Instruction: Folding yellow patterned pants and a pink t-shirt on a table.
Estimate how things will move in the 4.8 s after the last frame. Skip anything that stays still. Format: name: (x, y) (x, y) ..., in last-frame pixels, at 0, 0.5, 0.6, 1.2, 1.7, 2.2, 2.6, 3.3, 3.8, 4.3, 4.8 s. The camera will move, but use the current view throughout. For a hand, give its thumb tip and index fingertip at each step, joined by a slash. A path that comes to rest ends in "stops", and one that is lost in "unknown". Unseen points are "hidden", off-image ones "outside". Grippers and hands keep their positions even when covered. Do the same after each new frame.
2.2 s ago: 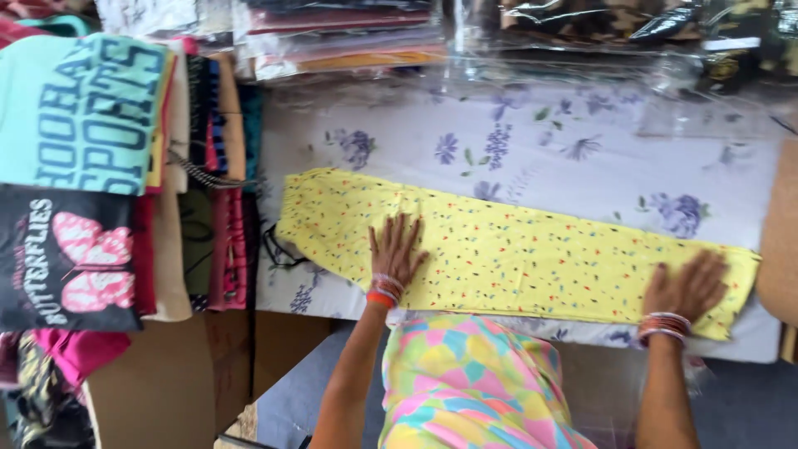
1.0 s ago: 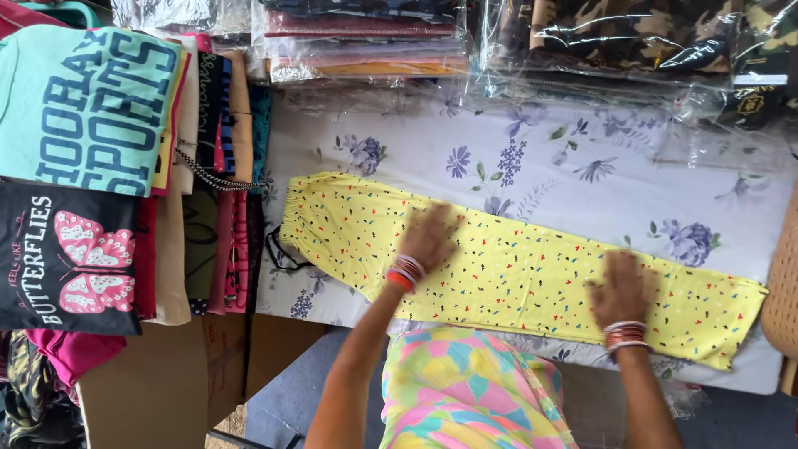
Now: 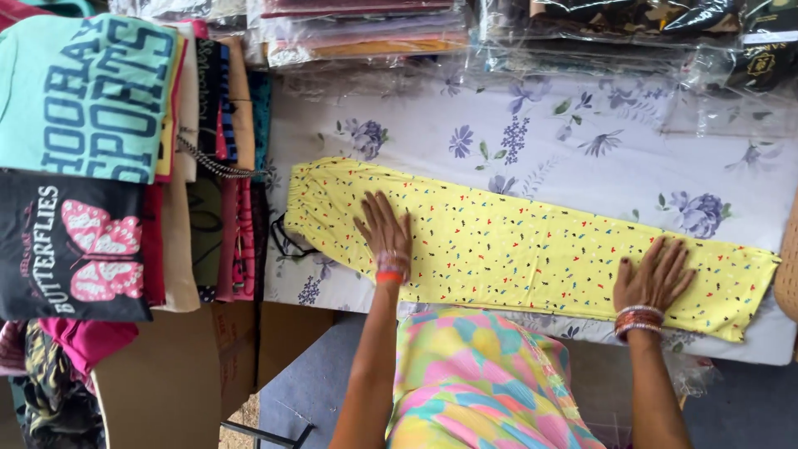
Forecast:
yellow patterned pants: (511, 253) (511, 253) (511, 253) (511, 253) (511, 253) (511, 253) (511, 253) (522, 255) (569, 221) (575, 226) (535, 265)
left hand: (399, 210)/(367, 191) (329, 240)/(306, 222) (332, 241)/(309, 222) (436, 278)/(428, 245) (417, 270)/(401, 237) (461, 215)/(461, 184) (431, 190)/(422, 159) (335, 172)/(343, 161) (317, 147)/(303, 123) (290, 217)/(301, 206) (294, 263)/(302, 257)
right hand: (639, 255)/(686, 239) (694, 283)/(751, 281) (693, 281)/(749, 280) (571, 278)/(611, 254) (679, 289)/(736, 294) (604, 251)/(639, 223) (714, 259)/(763, 241) (735, 264)/(735, 246) outside (792, 261)/outside (735, 331)/(759, 313)

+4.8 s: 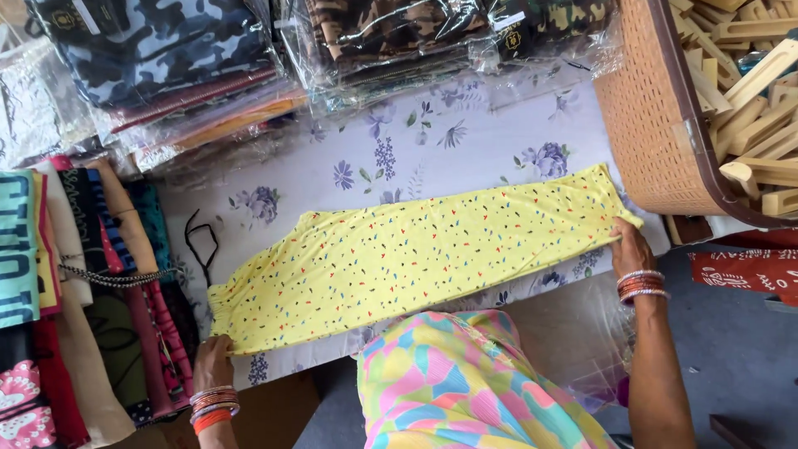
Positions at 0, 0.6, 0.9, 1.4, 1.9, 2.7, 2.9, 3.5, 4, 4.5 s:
left hand: (222, 354)/(228, 345) (362, 288)/(348, 262) (348, 304)/(320, 284) (347, 305)/(321, 284) (347, 304)/(321, 283) (356, 306)/(327, 287) (336, 272)/(320, 266) (305, 219)/(298, 215) (314, 228)/(308, 218) (311, 258)/(315, 249)
right hand: (611, 240)/(616, 218) (466, 251)/(473, 217) (560, 191)/(580, 164) (583, 180)/(586, 172) (593, 172)/(590, 168) (568, 177)/(588, 150) (550, 192)/(572, 162) (511, 238)/(518, 208) (389, 274)/(377, 241) (348, 269)/(340, 238)

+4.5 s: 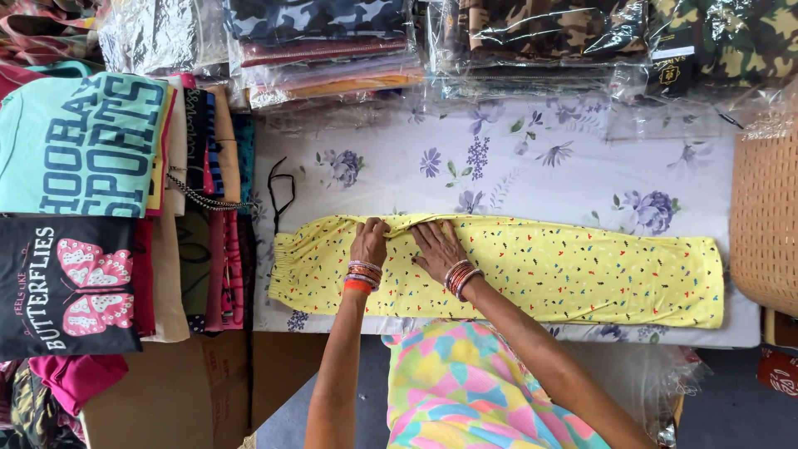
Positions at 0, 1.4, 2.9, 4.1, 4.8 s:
yellow patterned pants: (489, 268) (505, 276) (505, 276) (476, 268) (432, 265)
left hand: (379, 236)/(386, 229) (427, 242)/(405, 213) (436, 249)/(421, 218) (461, 234)/(453, 214) (485, 240)/(491, 237)
right hand: (412, 258)/(414, 226) (416, 259)/(411, 228) (688, 286)/(738, 288) (642, 265)/(663, 260) (454, 326)/(452, 311)

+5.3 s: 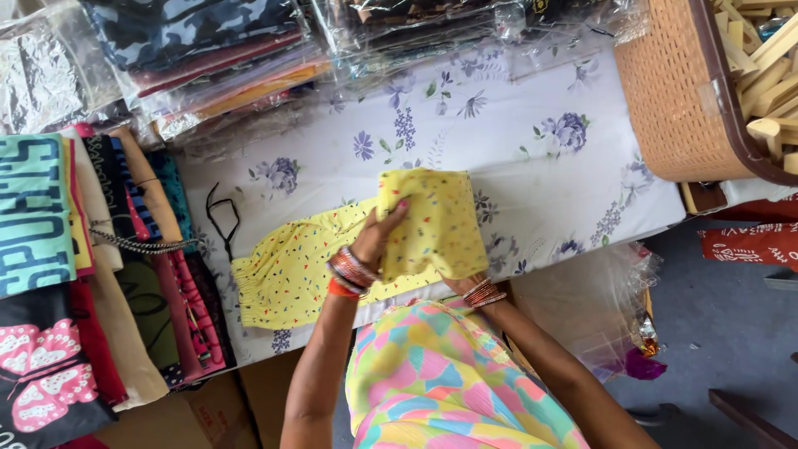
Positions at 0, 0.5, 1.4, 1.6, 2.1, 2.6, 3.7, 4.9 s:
yellow patterned pants: (380, 243) (362, 255) (358, 246) (358, 246) (358, 246) (358, 246) (369, 240) (451, 226)
left hand: (406, 206)/(415, 196) (336, 235)/(341, 235) (333, 253)/(313, 222) (383, 235)/(363, 208) (340, 230)/(316, 213) (341, 231)/(317, 212) (360, 251)/(330, 236) (465, 217)/(477, 212)
right hand: (431, 259)/(434, 232) (437, 260)/(437, 241) (450, 275)/(450, 254) (410, 242)/(419, 205) (432, 193)/(452, 159) (433, 191)/(453, 159) (465, 215)/(483, 209) (570, 193)/(567, 183)

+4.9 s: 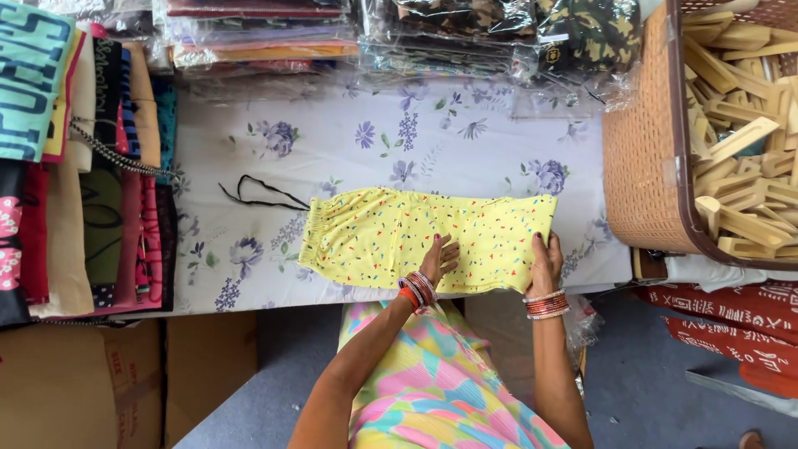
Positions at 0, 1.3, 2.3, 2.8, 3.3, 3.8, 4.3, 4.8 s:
yellow patterned pants: (424, 241) (377, 231) (371, 240) stops
left hand: (438, 236)/(450, 236) (396, 305)/(402, 302) (339, 217)/(329, 190) (345, 219)/(334, 191) (327, 252)/(314, 225) (373, 219)/(369, 189) (327, 209)/(314, 188) (286, 197)/(264, 185)
right hand: (537, 235)/(536, 227) (331, 244)/(325, 224) (389, 216)/(403, 187) (386, 215)/(402, 186) (400, 289)/(402, 261) (380, 227)/(389, 196) (409, 208)/(433, 186) (410, 206)/(432, 183)

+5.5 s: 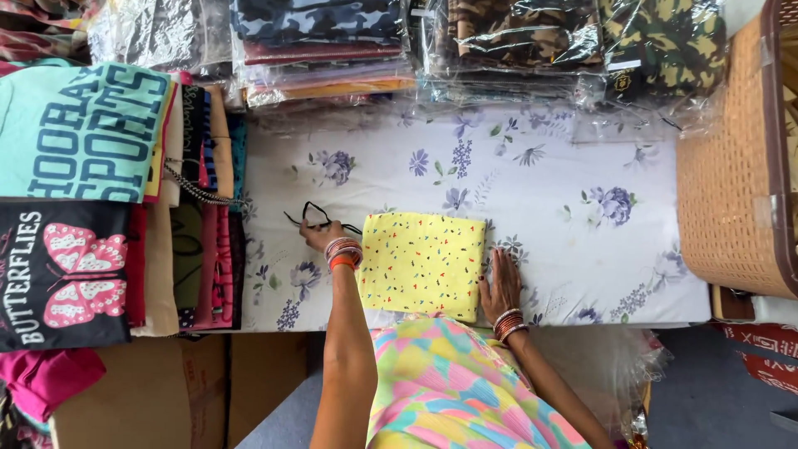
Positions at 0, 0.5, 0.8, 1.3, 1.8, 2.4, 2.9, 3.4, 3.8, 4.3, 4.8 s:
yellow patterned pants: (421, 264) (421, 264) (421, 264) (436, 261) (452, 251) (377, 252) (77, 298) (42, 305) stops
pink t-shirt: (47, 378) (47, 378) (47, 378) (47, 378) (47, 378) (47, 378) (47, 378) (47, 378) (47, 378) (116, 367) (65, 414)
left hand: (336, 223)/(306, 217) (396, 256)/(414, 244) (364, 240)/(346, 229) (385, 242)/(365, 253) (411, 261)/(390, 255) (324, 271)/(308, 254) outside outside (120, 417)/(88, 407) (130, 372)/(101, 364) outside
right hand: (481, 276)/(497, 249) (484, 272)/(497, 247) (483, 272)/(495, 251) (475, 283)/(487, 249) (494, 276)/(489, 241) (427, 263)/(420, 224) (167, 298)/(139, 254) (243, 241)/(230, 214) (364, 235)/(359, 227) (376, 236)/(372, 228) (369, 241)/(366, 233)

